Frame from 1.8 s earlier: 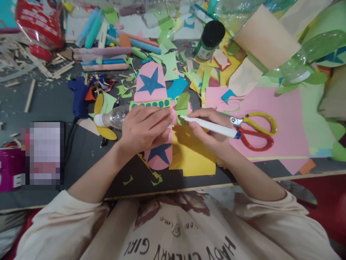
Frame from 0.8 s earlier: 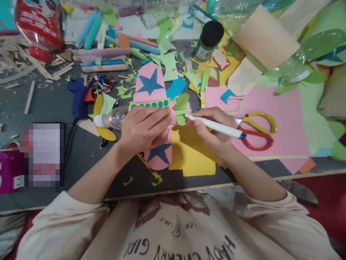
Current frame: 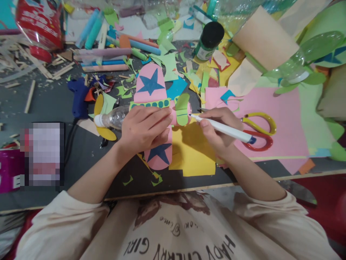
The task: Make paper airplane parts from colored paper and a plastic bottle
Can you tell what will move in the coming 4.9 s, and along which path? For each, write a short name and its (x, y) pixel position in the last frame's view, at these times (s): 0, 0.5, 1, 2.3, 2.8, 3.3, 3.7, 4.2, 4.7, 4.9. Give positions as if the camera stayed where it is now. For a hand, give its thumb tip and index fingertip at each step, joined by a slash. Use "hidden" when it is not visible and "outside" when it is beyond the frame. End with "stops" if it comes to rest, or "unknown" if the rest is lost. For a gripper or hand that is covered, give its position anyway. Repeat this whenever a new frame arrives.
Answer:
white marker with blue end: (224, 129) (218, 130) (209, 138) (211, 128) (210, 134) (215, 126) (213, 126) (218, 131) (229, 138) (209, 133)
right hand: (199, 122)/(197, 121) (196, 122)/(193, 123) (187, 127)/(184, 132) (190, 123)/(187, 120) (188, 126)/(183, 131) (193, 121)/(192, 116) (192, 122)/(190, 119) (195, 122)/(194, 128) (200, 126)/(198, 132) (191, 126)/(187, 127)

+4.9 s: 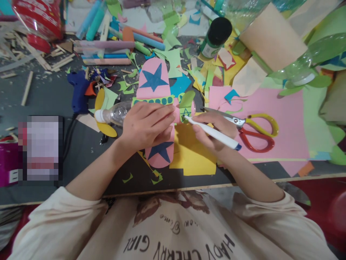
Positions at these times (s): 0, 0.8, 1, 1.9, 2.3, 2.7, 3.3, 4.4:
white marker with blue end: (214, 133) (219, 135) (222, 136) (218, 126) stops
right hand: (195, 125)/(191, 125) (196, 124)/(196, 130) (199, 124)/(198, 132) (195, 121)/(194, 117) (196, 121)/(194, 118) (196, 121)/(195, 119) (195, 122)/(195, 120) (195, 122)/(193, 123)

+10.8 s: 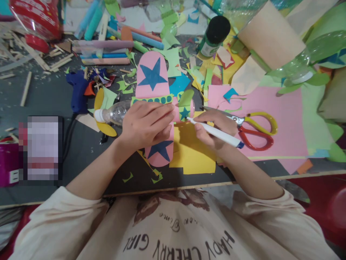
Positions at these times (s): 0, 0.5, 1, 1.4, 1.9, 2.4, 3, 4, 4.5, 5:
plastic bottle airplane with pink star wings: (151, 113) (152, 113) (152, 112) (152, 113) (152, 112) (152, 113) (152, 114) (150, 115) (151, 115) (278, 5)
white marker with blue end: (216, 132) (217, 132) (217, 133) (218, 132) (219, 131) (221, 132) (219, 118) (201, 115) (200, 117) (295, 80)
left hand: (168, 123)/(179, 119) (167, 124)/(178, 119) (167, 124)/(177, 119) (168, 125)/(179, 119) (169, 124)/(178, 120) (167, 124)/(177, 118) (167, 123)/(179, 118) (167, 124)/(178, 106) (167, 122)/(177, 115) (162, 131)/(175, 116)
right hand: (195, 122)/(193, 127) (196, 122)/(193, 128) (195, 123)/(193, 129) (196, 122)/(195, 128) (198, 121)/(196, 127) (197, 122)/(195, 128) (199, 116)/(200, 96) (182, 126)/(186, 95) (182, 126)/(183, 94) (257, 74)/(282, 51)

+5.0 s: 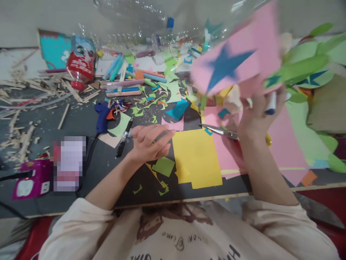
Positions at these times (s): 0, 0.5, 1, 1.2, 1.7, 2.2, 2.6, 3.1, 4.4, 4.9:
plastic bottle airplane with pink star wings: (243, 61) (291, 35) stops
white marker with blue end: (271, 103) (209, 131) (199, 127) (197, 125) (191, 128) (187, 140) (176, 124) (156, 106) stops
small marker cap: hidden hidden hidden hidden (168, 131) (166, 144) (160, 130) (142, 124) stops
yellow paper sheet: (197, 157) (197, 157) (197, 157) (197, 157) (197, 157) (197, 157) (197, 157) (178, 151) (169, 177) (169, 177)
large pink paper sheet: (257, 139) (257, 139) (257, 139) (257, 139) (257, 139) (257, 139) (257, 139) (257, 139) (254, 138) (213, 141)
scissors with red and yellow handles: (234, 135) (234, 135) (234, 135) (234, 135) (234, 135) (234, 135) (234, 135) (234, 135) (235, 137) (250, 130)
left hand: (168, 146)/(178, 134) (163, 128)/(164, 131) (131, 133)/(131, 130) (133, 135)/(133, 136) (172, 131)/(168, 129) (174, 141)/(172, 141) (160, 127)/(162, 127) (167, 137)/(172, 126) (220, 153)/(226, 155) (177, 153)/(178, 161)
right hand: (242, 99)/(258, 82) (197, 127)/(197, 124) (197, 122)/(194, 124) (197, 121)/(193, 123) (196, 125)/(188, 125) (187, 139)/(180, 140) (186, 146)/(179, 139) (179, 162)/(175, 143) (227, 141)/(227, 131) (242, 132)/(244, 128)

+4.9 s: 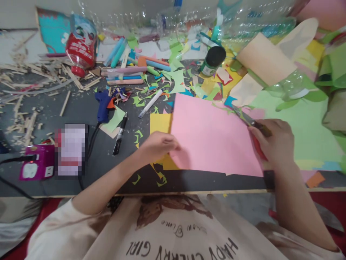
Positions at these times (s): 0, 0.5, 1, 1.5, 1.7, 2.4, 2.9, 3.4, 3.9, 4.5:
large pink paper sheet: (215, 135) (184, 131) (183, 132) (173, 136) (172, 136) (175, 136) (176, 134) (176, 133) stops
scissors with red and yellow handles: (257, 126) (263, 127) stops
left hand: (176, 146)/(178, 154) (131, 142)/(135, 141) (162, 164)/(167, 149) (149, 171)/(154, 156) (146, 171)/(150, 156) (134, 165)/(131, 170) (131, 149)/(131, 152) (143, 154)/(148, 147) (156, 158)/(155, 139) (154, 152)/(155, 134)
right hand: (247, 128)/(250, 124) (242, 131)/(269, 105) (197, 153)/(192, 135) (199, 169)/(194, 147) (200, 167)/(196, 151) (223, 159)/(211, 155) (218, 145)/(211, 136) (188, 152)/(182, 142) (188, 146)/(182, 136) (188, 140)/(183, 133)

